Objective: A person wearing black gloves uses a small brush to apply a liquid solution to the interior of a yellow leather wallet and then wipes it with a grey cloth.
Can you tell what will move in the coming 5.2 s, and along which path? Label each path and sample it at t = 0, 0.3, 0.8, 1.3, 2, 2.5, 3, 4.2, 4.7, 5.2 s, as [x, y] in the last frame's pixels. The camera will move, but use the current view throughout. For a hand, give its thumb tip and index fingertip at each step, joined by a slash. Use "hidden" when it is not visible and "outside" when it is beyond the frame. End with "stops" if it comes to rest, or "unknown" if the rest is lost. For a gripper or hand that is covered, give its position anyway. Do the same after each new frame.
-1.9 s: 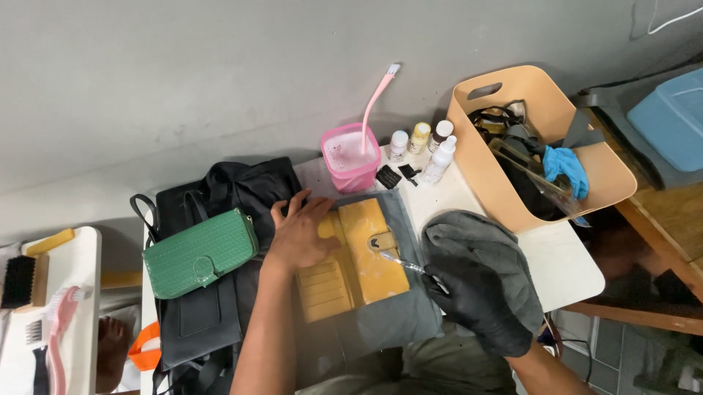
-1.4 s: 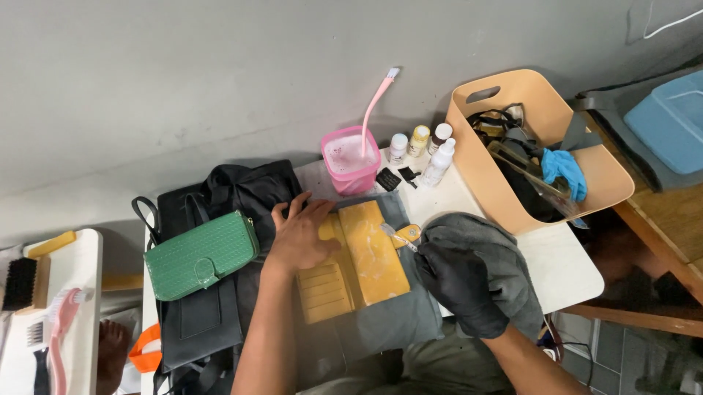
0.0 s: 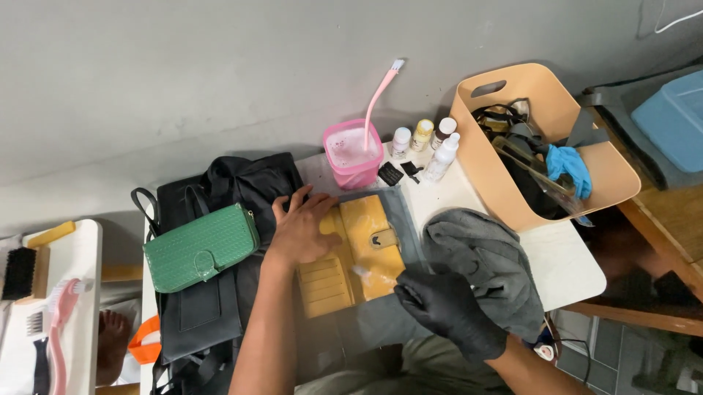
small clear toothbrush: [381, 279] [379, 272] [387, 283] [407, 282] [419, 290] [421, 300] [422, 284] [383, 293] [382, 278] [414, 201]
right hand: [399, 283]/[411, 288] [396, 279]/[399, 276] [411, 290]/[401, 273] [419, 299]/[425, 301] [433, 313]/[438, 313] [443, 315]/[454, 318] [430, 301]/[433, 295] [405, 294]/[414, 299] [400, 282]/[404, 278] [424, 234]/[422, 218]

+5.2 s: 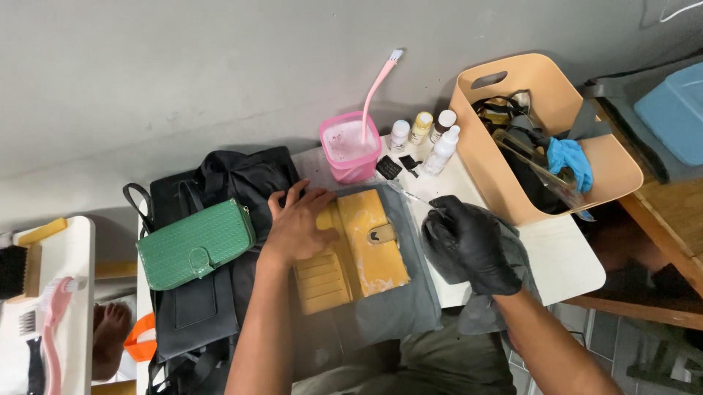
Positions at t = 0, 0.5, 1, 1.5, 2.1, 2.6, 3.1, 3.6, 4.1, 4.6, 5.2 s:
small clear toothbrush: [413, 196] [376, 150] hidden hidden hidden hidden hidden hidden hidden hidden hidden
dark grey wiping cloth: [472, 269] [472, 269] [468, 250] [476, 249] [429, 227] [433, 255] [449, 248] [439, 252] [443, 244] [443, 233] [443, 230]
right hand: [423, 229]/[421, 214] [415, 157]/[416, 133] [453, 279]/[464, 263] [481, 215]/[489, 211] [340, 230]/[340, 215] [388, 290]/[381, 276] [394, 221]/[392, 217] [403, 313]/[383, 287] [373, 279]/[380, 270] [342, 239]/[341, 219] [349, 224]/[350, 222]

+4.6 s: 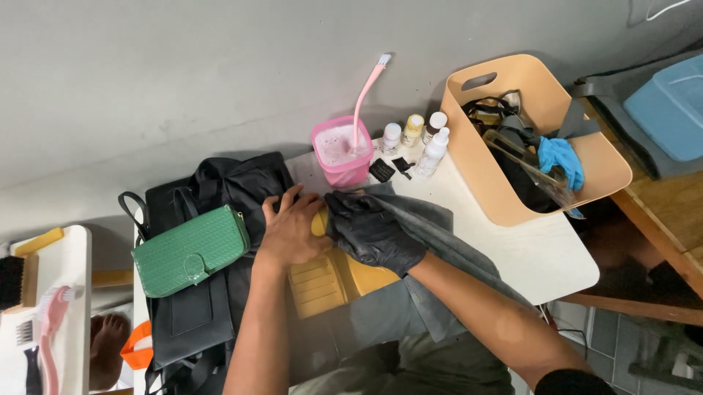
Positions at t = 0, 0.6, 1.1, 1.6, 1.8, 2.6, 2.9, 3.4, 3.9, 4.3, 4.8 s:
dark grey wiping cloth: [434, 236] [436, 233] [444, 261] [452, 251] [454, 222] [449, 256] [450, 274] [435, 253] [431, 234] [434, 240] [431, 243]
left hand: [330, 240]/[322, 207] [333, 240]/[324, 204] [330, 241]/[327, 206] [331, 239]/[327, 206] [332, 240]/[327, 206] [333, 245]/[330, 207] [332, 243]/[331, 208] [332, 238]/[330, 210] [334, 236]/[322, 193] stops
right hand: [336, 243]/[335, 224] [344, 228]/[345, 226] [386, 305]/[359, 293] [413, 201]/[399, 193] [369, 193]/[357, 176] [396, 302]/[378, 295] [443, 280]/[437, 265] [361, 302]/[350, 291] [342, 298]/[334, 239] [356, 325]/[335, 256] [364, 328]/[339, 270]

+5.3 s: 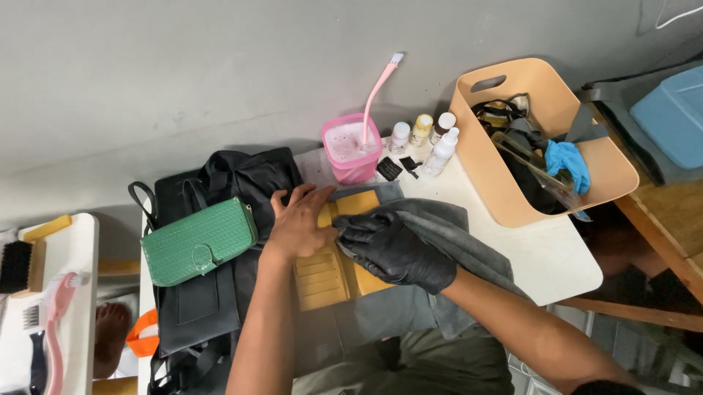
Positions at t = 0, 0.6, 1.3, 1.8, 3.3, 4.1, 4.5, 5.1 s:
right hand: [351, 259]/[340, 243] [359, 260]/[353, 251] [358, 267]/[349, 255] [363, 259]/[353, 241] [386, 291]/[375, 279] [379, 288]/[377, 277] stops

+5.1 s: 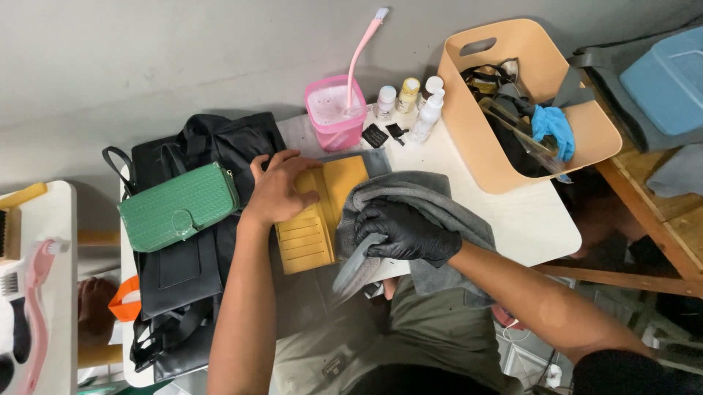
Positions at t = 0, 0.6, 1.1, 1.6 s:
right hand: [360, 251]/[357, 240] [365, 228]/[353, 218] [347, 211]/[347, 205] [345, 256]/[331, 234]

